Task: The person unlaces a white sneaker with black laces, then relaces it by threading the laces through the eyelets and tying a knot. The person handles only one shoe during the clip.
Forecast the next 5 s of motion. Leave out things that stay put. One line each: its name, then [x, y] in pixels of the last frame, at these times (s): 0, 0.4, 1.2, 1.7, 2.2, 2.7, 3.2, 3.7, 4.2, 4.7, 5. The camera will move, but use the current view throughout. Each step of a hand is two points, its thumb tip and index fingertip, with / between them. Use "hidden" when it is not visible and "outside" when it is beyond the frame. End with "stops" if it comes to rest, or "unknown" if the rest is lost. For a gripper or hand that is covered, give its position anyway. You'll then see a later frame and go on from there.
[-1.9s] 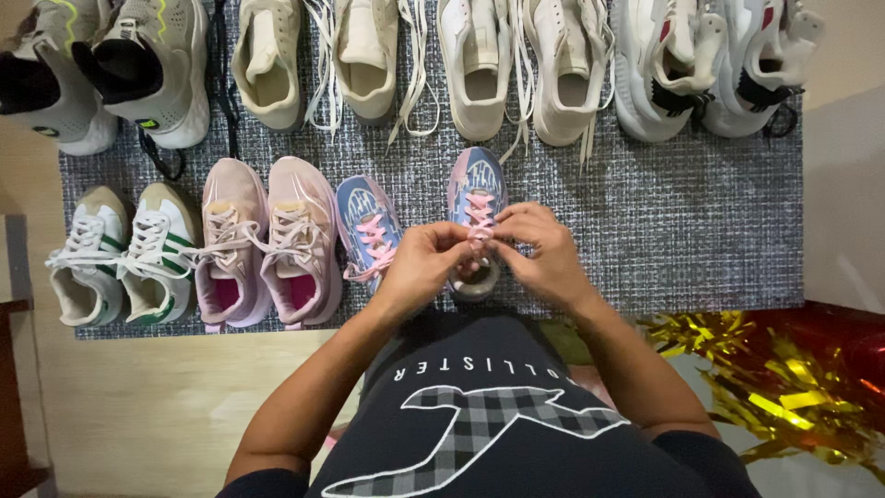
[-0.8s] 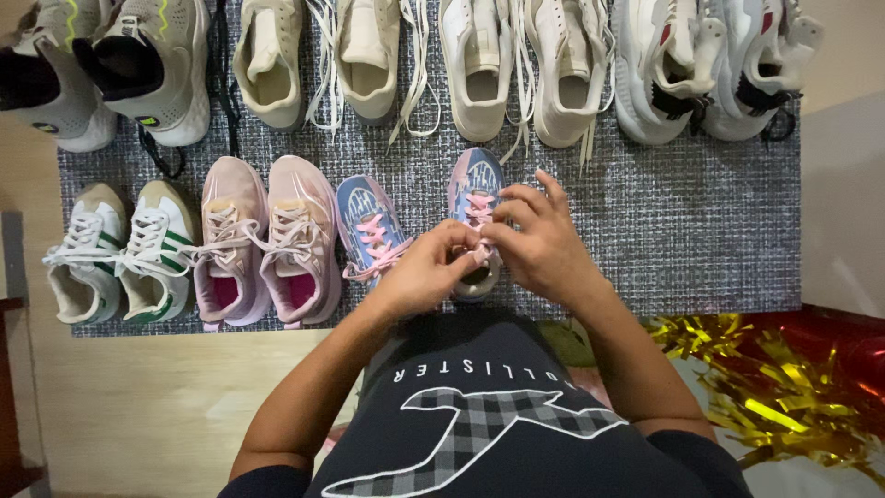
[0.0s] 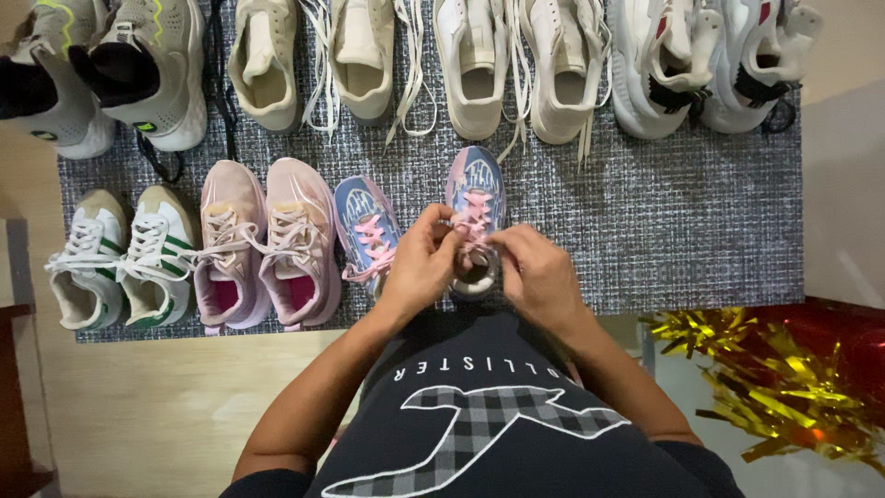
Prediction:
blue sneaker with pink laces: [476, 214] [476, 214] [475, 218] [474, 217] [472, 215] [474, 225] [470, 233] [551, 232] [592, 237] [590, 269] [590, 269]
blue sneaker with pink laces: [368, 234] [368, 234] [368, 234] [368, 234] [368, 234] [368, 234] [373, 249] [479, 238] [521, 239] [508, 260] [508, 260]
left hand: [462, 228]/[463, 224] [457, 225]/[457, 227] [441, 226]/[430, 229] [425, 231]/[418, 230] [461, 261]/[461, 223] [458, 271]/[453, 247] [390, 291]/[337, 247] [460, 274]/[449, 216] [510, 282]/[486, 227] [496, 309]/[469, 236] [279, 292]/[245, 248]
right hand: [502, 253]/[491, 238] [472, 259]/[483, 244] [528, 242]/[531, 245] [540, 244]/[541, 244] [485, 270]/[498, 231] [501, 261]/[502, 230] [498, 268]/[503, 223] [575, 262]/[576, 225] [616, 269]/[617, 232] [608, 290]/[640, 233] [435, 324]/[441, 277]

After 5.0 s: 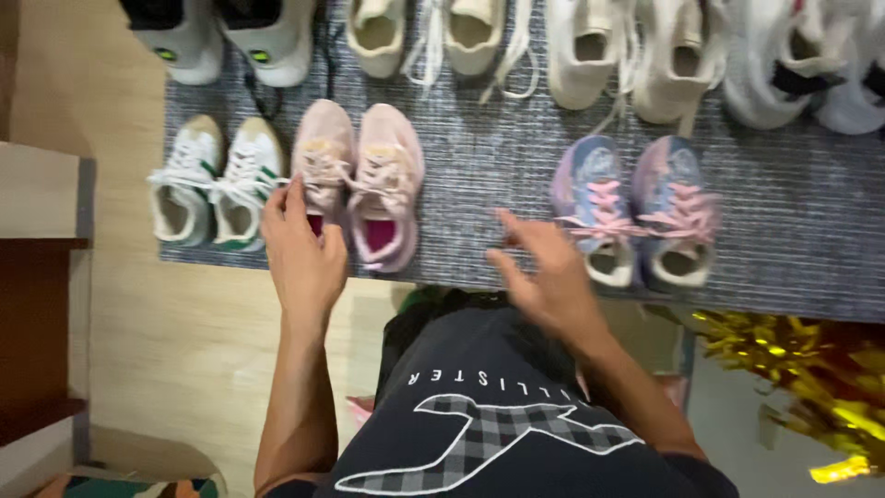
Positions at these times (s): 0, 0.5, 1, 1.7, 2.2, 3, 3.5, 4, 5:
blue sneaker with pink laces: [675, 213] [675, 213] [675, 213] [627, 187] [695, 180] [680, 196] stops
blue sneaker with pink laces: [596, 210] [596, 210] [596, 210] [557, 179] [616, 168] [610, 191] stops
pale pink sneaker: [322, 166] [341, 189] [372, 193] [407, 186] [407, 186] [406, 189] [449, 194] [457, 186] [457, 186]
pale pink sneaker: [386, 187] [412, 189] [430, 191] [472, 180] [472, 180] [471, 192] [514, 194] [514, 211] [481, 176]
white sneaker with green stripes: [185, 181] [185, 181] [185, 181] [185, 181] [185, 181] [185, 181] [185, 181] [185, 181] [229, 199]
white sneaker with green stripes: [248, 184] [248, 184] [248, 184] [248, 184] [248, 184] [248, 184] [248, 184] [248, 184] [317, 191]
left hand: [330, 225]/[299, 178] [323, 222]/[317, 177] [364, 224]/[350, 177] [557, 221]/[562, 158] [610, 206]/[624, 144] [390, 229]/[389, 173] [434, 226]/[435, 175] [371, 233]/[370, 168] [218, 235]/[200, 175]
right hand: [490, 256]/[500, 206] [442, 224]/[445, 180] [464, 225]/[468, 177] [660, 229]/[668, 196] [725, 218]/[732, 188] [497, 223]/[496, 178] [549, 230]/[546, 192] [521, 247]/[529, 204] [334, 229]/[332, 177]

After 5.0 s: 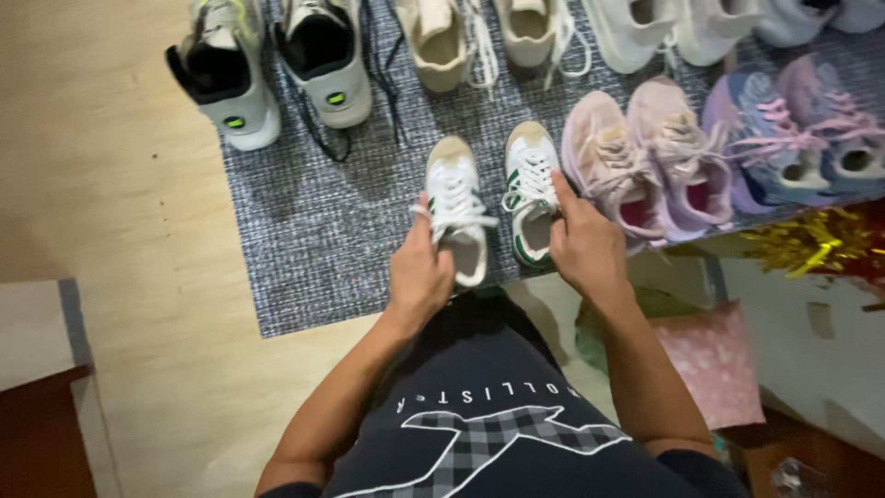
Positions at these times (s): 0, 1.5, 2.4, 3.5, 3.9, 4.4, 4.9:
grey-white sneaker with neon trim: [225, 72] [225, 72] [258, 198] [235, 205] stops
black shoelace: [315, 127] [315, 127] [294, 96] [295, 178] [315, 165] [291, 150] [340, 215]
left hand: [438, 250]/[418, 195] [248, 173]/[200, 131] [254, 274]/[234, 253] [213, 181]/[217, 172] [133, 154]/[133, 140] [171, 177]/[172, 161] [259, 298]/[253, 293]
right hand: [561, 224]/[556, 175] [295, 152]/[285, 98] [310, 168]/[312, 155] [292, 186]/[279, 178] [393, 168]/[383, 162] [298, 170]/[301, 154] [361, 82]/[341, 89]

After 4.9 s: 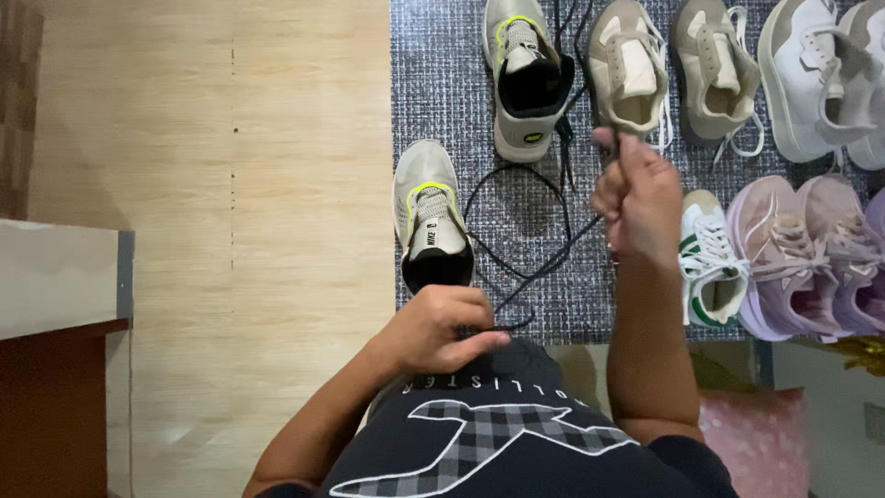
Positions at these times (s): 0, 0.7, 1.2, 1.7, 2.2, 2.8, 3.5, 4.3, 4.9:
grey-white sneaker with neon trim: [431, 224] [431, 224] [437, 230] [436, 225] [435, 227] [435, 229] [441, 234] [448, 220] [449, 228]
black shoelace: [532, 256] [533, 228] [534, 239] [504, 249] [505, 248] [537, 226] [549, 210] [523, 182] [514, 221]
left hand: [501, 343]/[486, 334] [499, 290]/[503, 267] [441, 204]/[434, 198] [444, 197]/[438, 191] [444, 195]/[439, 192] [444, 198]/[436, 199] [412, 203]/[404, 199] [433, 228]/[427, 214] [441, 204]/[428, 187]
right hand: [627, 141]/[595, 142] [578, 140]/[569, 133] [465, 182]/[461, 173] [458, 184]/[453, 178] [459, 185]/[449, 179] [455, 189]/[449, 180] [472, 218]/[472, 188] [463, 237]/[450, 191] [546, 174]/[540, 165]

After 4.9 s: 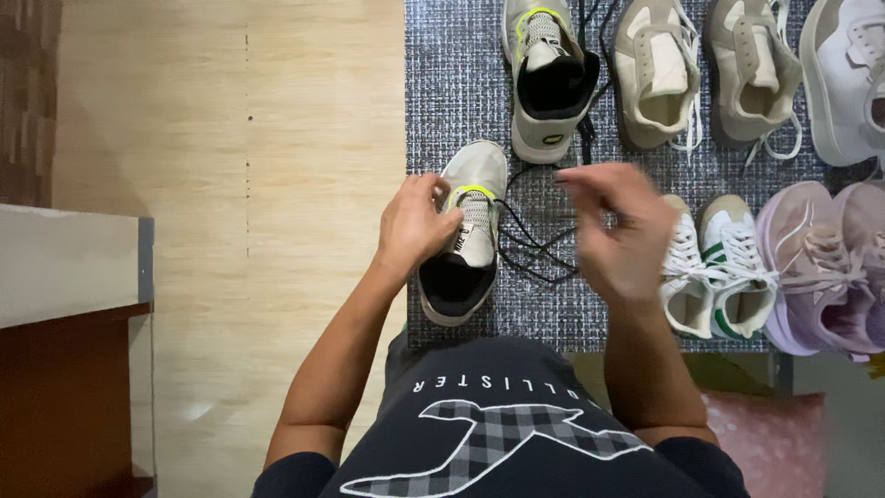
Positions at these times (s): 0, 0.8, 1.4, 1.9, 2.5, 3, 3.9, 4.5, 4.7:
grey-white sneaker with neon trim: [463, 234] [460, 235] [459, 235] [459, 235] [436, 243] [465, 239] stops
black shoelace: [532, 238] [563, 238] [564, 236] [567, 235] [541, 212] [458, 204] [504, 203] [445, 208] [442, 208]
left hand: [455, 209]/[443, 191] [447, 208]/[450, 190] [447, 206]/[452, 200] [447, 184]/[448, 188] [354, 164]/[362, 165] [273, 165]/[279, 164] [438, 207]/[435, 209] [406, 194]/[415, 218] [402, 199]/[419, 215]
right hand: [567, 189]/[561, 179] [462, 200]/[468, 197] [458, 200]/[466, 197] [459, 209]/[473, 177] [453, 239]/[449, 191] [503, 252]/[492, 183] [504, 208]/[501, 204] [464, 217]/[464, 208] [466, 214]/[465, 203]

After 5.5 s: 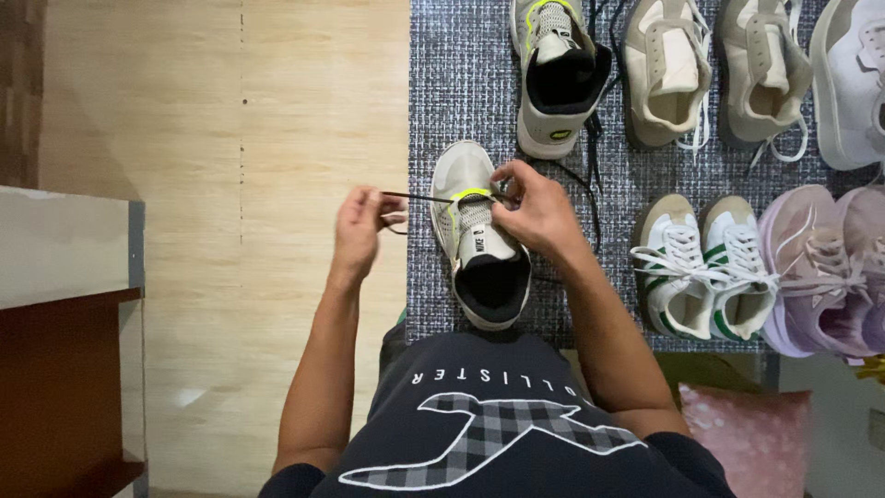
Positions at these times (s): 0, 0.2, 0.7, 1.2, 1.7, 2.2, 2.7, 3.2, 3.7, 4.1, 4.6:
black shoelace: [449, 199] [463, 199] [453, 199] [462, 199] [498, 197] [539, 212] [537, 213] [510, 217] [514, 228] [535, 222] [530, 232]
left hand: [376, 191]/[386, 196] [345, 191]/[352, 198] [316, 239]/[326, 212] [433, 208]/[443, 217] [515, 258]/[517, 252] [483, 240]/[496, 252] [487, 263]/[501, 241] [500, 246]/[512, 241] [512, 275]/[509, 268] [505, 292]/[500, 281] [485, 248]/[491, 225]
right hand: [494, 210]/[499, 181] [544, 201]/[540, 191] [541, 196]/[532, 178] [548, 192]/[551, 185] [537, 205]/[532, 192] [671, 186]/[678, 181] [674, 172]/[683, 140] [522, 246]/[522, 218] [528, 253]/[502, 257] [581, 198]/[555, 225] [491, 257]/[481, 277]

